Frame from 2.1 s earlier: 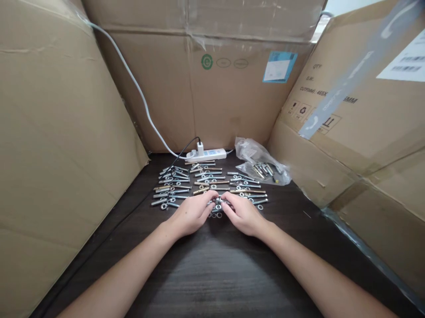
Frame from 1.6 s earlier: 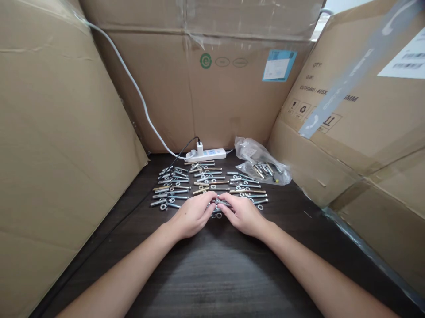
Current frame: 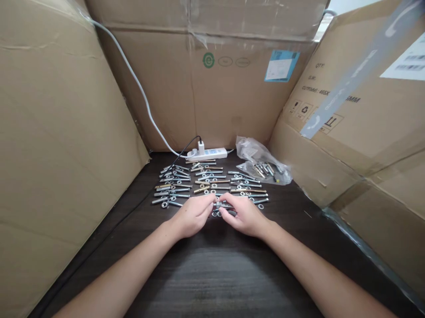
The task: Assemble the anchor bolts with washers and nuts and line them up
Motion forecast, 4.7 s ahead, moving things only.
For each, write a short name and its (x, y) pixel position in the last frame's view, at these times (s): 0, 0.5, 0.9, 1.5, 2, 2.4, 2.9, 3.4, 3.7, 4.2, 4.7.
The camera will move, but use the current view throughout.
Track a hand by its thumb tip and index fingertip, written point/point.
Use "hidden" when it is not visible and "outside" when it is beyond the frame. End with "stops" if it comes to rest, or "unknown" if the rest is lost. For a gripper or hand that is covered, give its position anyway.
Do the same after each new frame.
left hand: (214, 204)/(212, 214) (214, 204)/(222, 206) (216, 204)/(220, 208) (214, 201)/(221, 203) (215, 203)/(218, 209) (214, 206)/(223, 204) (214, 204)/(218, 209) (215, 206)/(224, 205) (217, 207)/(224, 206) (217, 206)/(219, 212) (217, 207)/(226, 204)

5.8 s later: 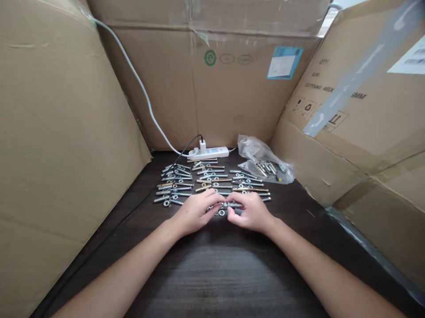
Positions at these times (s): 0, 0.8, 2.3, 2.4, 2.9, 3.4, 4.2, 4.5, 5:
left hand: (219, 207)/(226, 205) (219, 208)/(226, 205) (218, 207)/(224, 206) (218, 207)/(224, 207) (217, 210)/(225, 209) (220, 208)/(224, 209) (218, 208)/(225, 207) (219, 208)/(223, 208) (219, 207)/(219, 214)

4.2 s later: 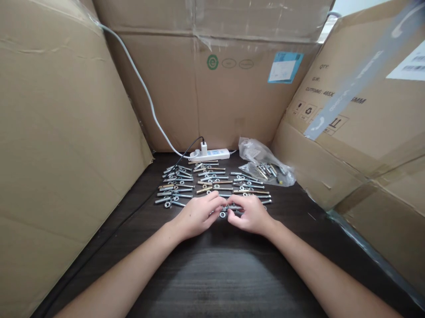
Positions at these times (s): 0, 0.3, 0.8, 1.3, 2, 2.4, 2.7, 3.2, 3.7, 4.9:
left hand: (219, 210)/(226, 209) (220, 210)/(224, 210) (220, 209)/(220, 216) (220, 210)/(225, 209) (220, 209)/(227, 207) (220, 208)/(225, 209) (220, 208)/(224, 211) (220, 209)/(228, 207) (221, 208)/(223, 214) (220, 208)/(226, 207)

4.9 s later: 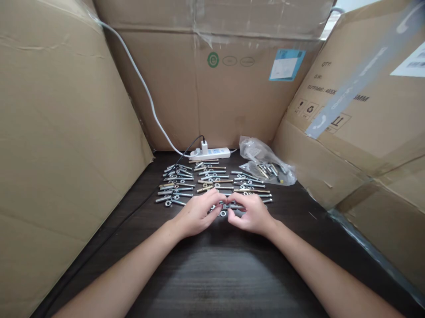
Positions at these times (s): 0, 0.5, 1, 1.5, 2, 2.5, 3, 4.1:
left hand: (221, 207)/(227, 206) (221, 207)/(223, 213) (221, 210)/(228, 207) (221, 209)/(227, 206) (221, 208)/(221, 211) (221, 208)/(220, 212) (223, 214)/(225, 209) (224, 208)/(224, 207)

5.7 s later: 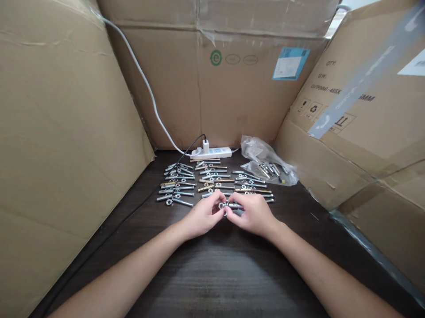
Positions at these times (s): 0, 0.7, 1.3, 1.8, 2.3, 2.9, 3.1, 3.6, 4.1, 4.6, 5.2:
silver anchor bolt: (234, 205) (234, 203) (233, 204) (233, 203) (241, 197) (239, 197) (239, 197) (240, 197) (240, 197) (229, 203) (227, 206)
silver flat washer: (222, 205) (219, 202) (220, 203) (221, 204) hidden hidden hidden hidden hidden (221, 231) (221, 231)
thin spring washer: (227, 204) (227, 202) (223, 200) (225, 213) (228, 227) (232, 233) stops
left hand: (227, 209)/(226, 207) (226, 205)/(226, 203) (225, 205)/(225, 206) (223, 200)/(223, 205) (226, 217)/(228, 225) (228, 235)/(230, 236) (227, 231)/(230, 232) (227, 231)/(228, 231) (230, 238)/(233, 240) (222, 208)/(227, 202) (222, 210)/(221, 211)
right hand: (228, 209)/(229, 207) (230, 205)/(230, 203) (227, 205)/(221, 197) (227, 205)/(224, 200) (234, 196)/(233, 195) (234, 198)/(231, 195) (233, 199)/(231, 195) (235, 198)/(230, 195) (235, 198)/(231, 195) (235, 207)/(229, 204) (231, 211)/(226, 207)

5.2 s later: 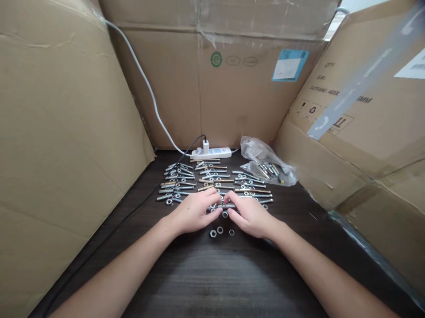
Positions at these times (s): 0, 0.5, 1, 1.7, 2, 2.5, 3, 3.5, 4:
silver anchor bolt: (226, 206) (225, 204) (223, 214) (222, 217) (222, 217) (223, 217) (223, 217) hidden hidden
silver flat washer: (220, 230) (220, 230) (220, 230) (220, 230) (220, 230) (220, 230) (220, 230) (217, 220) (217, 220)
left hand: (222, 210)/(221, 210) (217, 207)/(217, 206) (211, 217)/(212, 215) (209, 214)/(208, 215) (209, 213)/(209, 215) (214, 226)/(212, 224) (215, 229)/(210, 228) (212, 220)/(209, 221) (214, 213)/(209, 217)
right hand: (230, 210)/(226, 206) (234, 205)/(233, 208) (233, 214)/(233, 216) (232, 216)/(232, 217) (230, 215)/(231, 216) (232, 230)/(237, 231) (228, 230)/(234, 231) (221, 225)/(230, 228) (224, 212)/(232, 217)

